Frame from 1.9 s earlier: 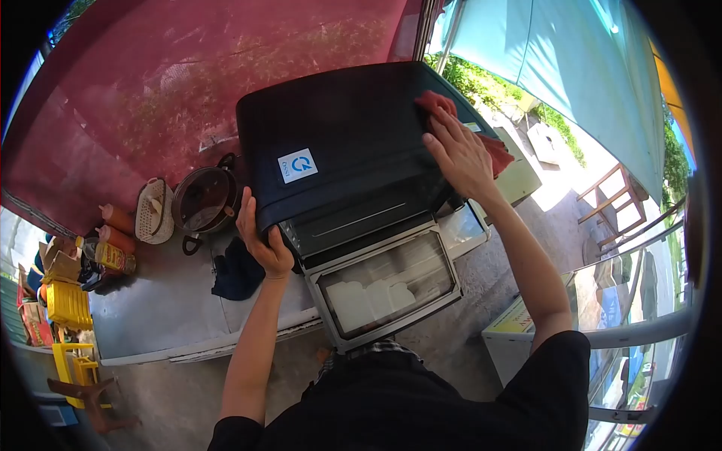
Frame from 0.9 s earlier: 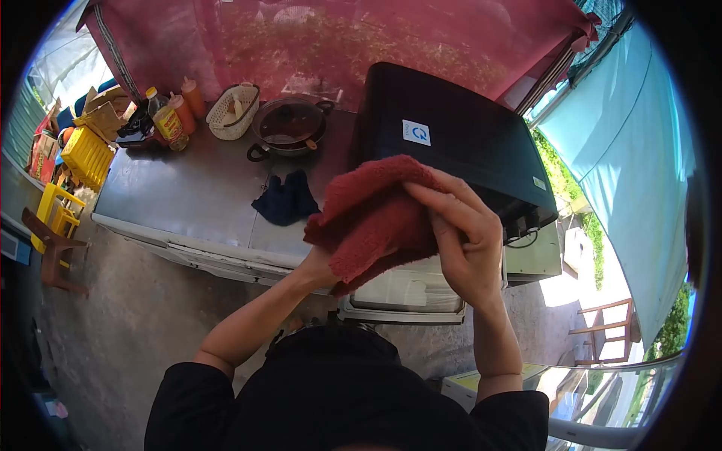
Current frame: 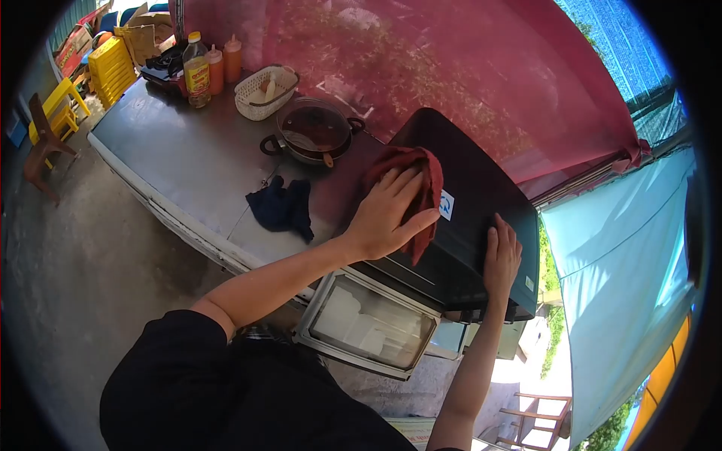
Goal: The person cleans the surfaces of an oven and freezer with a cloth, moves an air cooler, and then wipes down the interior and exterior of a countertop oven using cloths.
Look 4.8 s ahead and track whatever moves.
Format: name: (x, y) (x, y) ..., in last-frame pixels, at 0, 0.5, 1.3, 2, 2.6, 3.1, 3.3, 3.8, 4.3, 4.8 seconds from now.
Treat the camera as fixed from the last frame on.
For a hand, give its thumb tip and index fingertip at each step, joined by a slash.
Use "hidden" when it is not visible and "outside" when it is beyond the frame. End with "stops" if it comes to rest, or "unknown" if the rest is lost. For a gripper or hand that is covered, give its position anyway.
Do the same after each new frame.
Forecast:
red cloth: (411, 194) (353, 201) (354, 201) (393, 319) (378, 246) (404, 274) (375, 250) (382, 262) (379, 264) (376, 260)
left hand: (429, 209)/(427, 175) (363, 204)/(366, 196) (362, 198)/(365, 200) (380, 322)/(390, 312) (439, 222)/(453, 207) stops
right hand: (496, 230)/(502, 214) (492, 227)/(494, 215) (492, 226)/(497, 216) (415, 318)/(413, 302) (351, 253)/(360, 242) (384, 274)/(391, 263) (348, 262)/(349, 249) (365, 263)/(368, 252) (358, 265)/(352, 256) (354, 265)/(348, 254)

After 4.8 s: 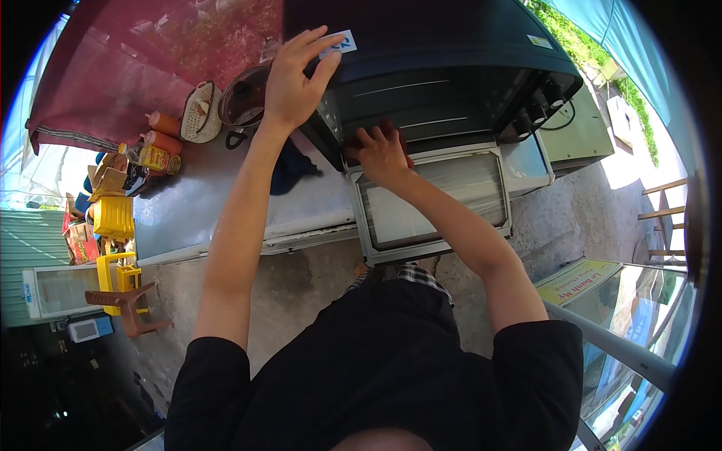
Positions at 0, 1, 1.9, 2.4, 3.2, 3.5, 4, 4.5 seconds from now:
red cloth: (380, 140) hidden (401, 185) (385, 136) (356, 86) (349, 101) (451, 120) (370, 118)
left hand: (337, 58)/(340, 37) (337, 58)/(340, 38) (331, 59)/(338, 42) (324, 52)/(339, 40) (326, 48)/(339, 35) (324, 48)/(338, 37) stops
right hand: (365, 160)/(352, 156) (467, 146)/(468, 136) (426, 188)/(409, 171) (392, 124)/(386, 117) (344, 102)/(344, 87) (349, 117)/(340, 107) (425, 134)/(428, 123) (347, 150)/(344, 131)

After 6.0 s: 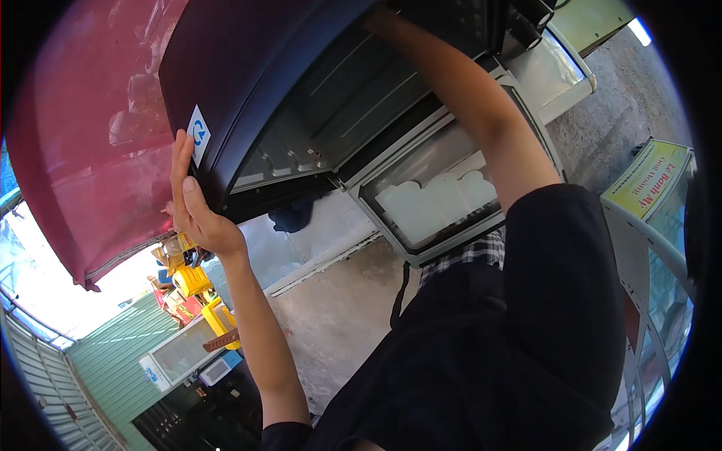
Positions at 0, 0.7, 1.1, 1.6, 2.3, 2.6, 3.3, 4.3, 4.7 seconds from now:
red cloth: hidden hidden (303, 89) (262, 105) (281, 146) (257, 140) (308, 149) (418, 85) hidden
left hand: (185, 180)/(190, 136) (183, 182)/(189, 136) (182, 181)/(189, 134) (186, 182)/(191, 134) (186, 183)/(188, 137) (181, 186)/(185, 139) (185, 185)/(189, 139) (191, 182)/(187, 153) (191, 188)/(189, 153)
right hand: (332, 24)/(329, 18) (271, 92)/(267, 84) (298, 114)/(291, 106) (264, 105)/(254, 96) (277, 173)/(256, 151) (220, 117)/(207, 110) (310, 166)/(292, 146) (395, 123)/(400, 116) (452, 7)/outside

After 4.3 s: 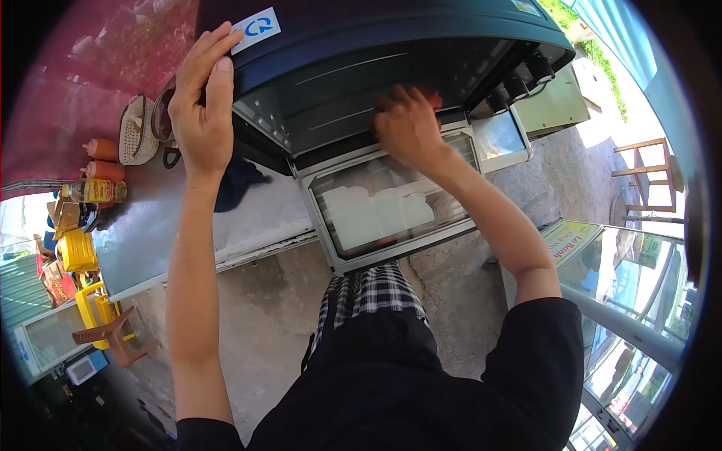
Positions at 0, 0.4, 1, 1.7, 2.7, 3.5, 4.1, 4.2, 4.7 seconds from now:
red cloth: (413, 106) hidden hidden (415, 106) (373, 222) (398, 216) (407, 218) (401, 225) (409, 200)
left hand: (219, 62)/(239, 34) (213, 69)/(238, 37) (204, 81)/(226, 40) (217, 73)/(239, 40) (221, 67)/(247, 36) (319, 256)/(323, 246) (336, 260)/(325, 245) (338, 260)/(323, 246) (344, 260)/(325, 245)
right hand: (381, 128)/(384, 125) (454, 67)/(451, 49) (403, 35)/(403, 22) (402, 107)/(404, 96) (364, 247)/(361, 224) (395, 234)/(390, 210) (408, 226)/(396, 207) (402, 229)/(386, 212) (410, 213)/(396, 192)

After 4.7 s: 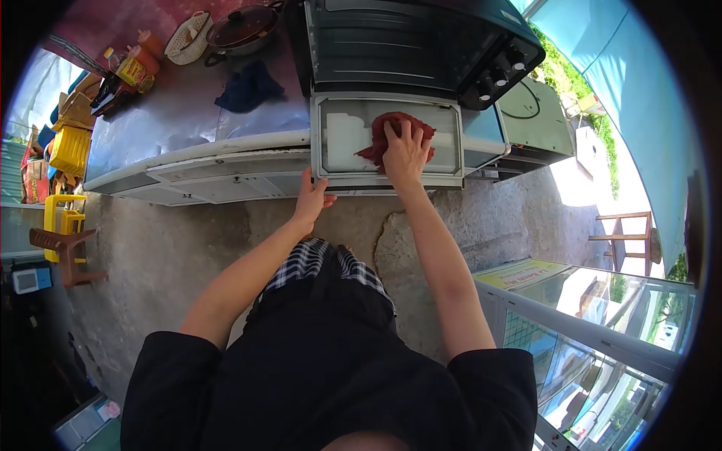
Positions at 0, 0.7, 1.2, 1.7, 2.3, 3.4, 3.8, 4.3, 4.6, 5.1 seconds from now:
red cloth: (397, 136) (397, 140) (384, 163) (334, 142) (322, 139) (479, 200) (454, 117) (463, 158) (425, 110) (324, 102)
left hand: (326, 178)/(311, 167) (324, 179)/(310, 169) (322, 175)/(319, 169) (300, 158)/(320, 168) (300, 155)/(321, 163) (309, 152)/(330, 165) (320, 157)/(330, 167) (316, 156)/(330, 166) (298, 157)/(330, 164) (289, 162)/(323, 166)
right hand: (395, 147)/(388, 127) (398, 149)/(389, 128) (394, 170)/(386, 150) (335, 153)/(333, 130) (320, 153)/(314, 131) (481, 199)/(484, 183) (455, 121)/(460, 108) (467, 157)/(476, 147) (408, 95)/(414, 86) (307, 135)/(303, 125)

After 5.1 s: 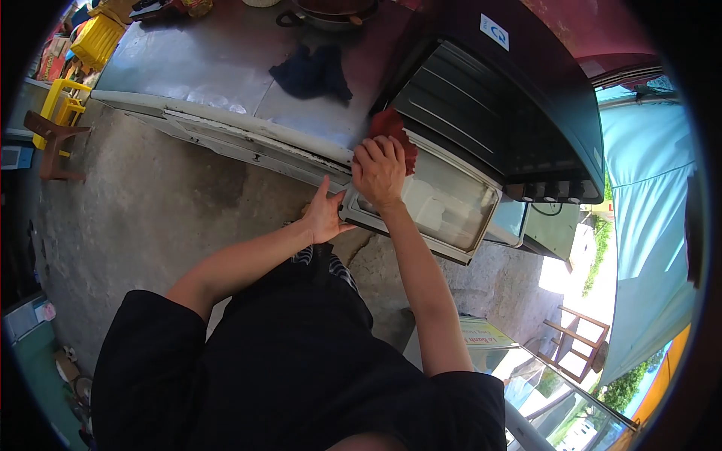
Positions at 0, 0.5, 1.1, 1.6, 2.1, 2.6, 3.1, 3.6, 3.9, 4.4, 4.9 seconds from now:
red cloth: (391, 139) (355, 217) (373, 171) (356, 219) (444, 273) (357, 219) (472, 296) (390, 271) (335, 261) (342, 213) (361, 150)
left hand: (324, 175)/(354, 190) (296, 187)/(324, 196) (323, 189)/(347, 204) (316, 184)/(350, 201) (325, 183)/(346, 202) (332, 182)/(358, 200) (335, 180)/(352, 198) (320, 227)/(322, 222) (333, 252)/(342, 231) (343, 204)/(339, 197) (375, 134)/(376, 122)
right hand: (358, 164)/(359, 152) (346, 219)/(345, 211) (360, 170)/(358, 155) (346, 229)/(340, 207) (443, 273)/(446, 255) (343, 241)/(341, 226) (482, 291)/(487, 285) (405, 283)/(408, 276) (346, 246)/(344, 234) (435, 230)/(445, 215) (434, 229)/(446, 214)

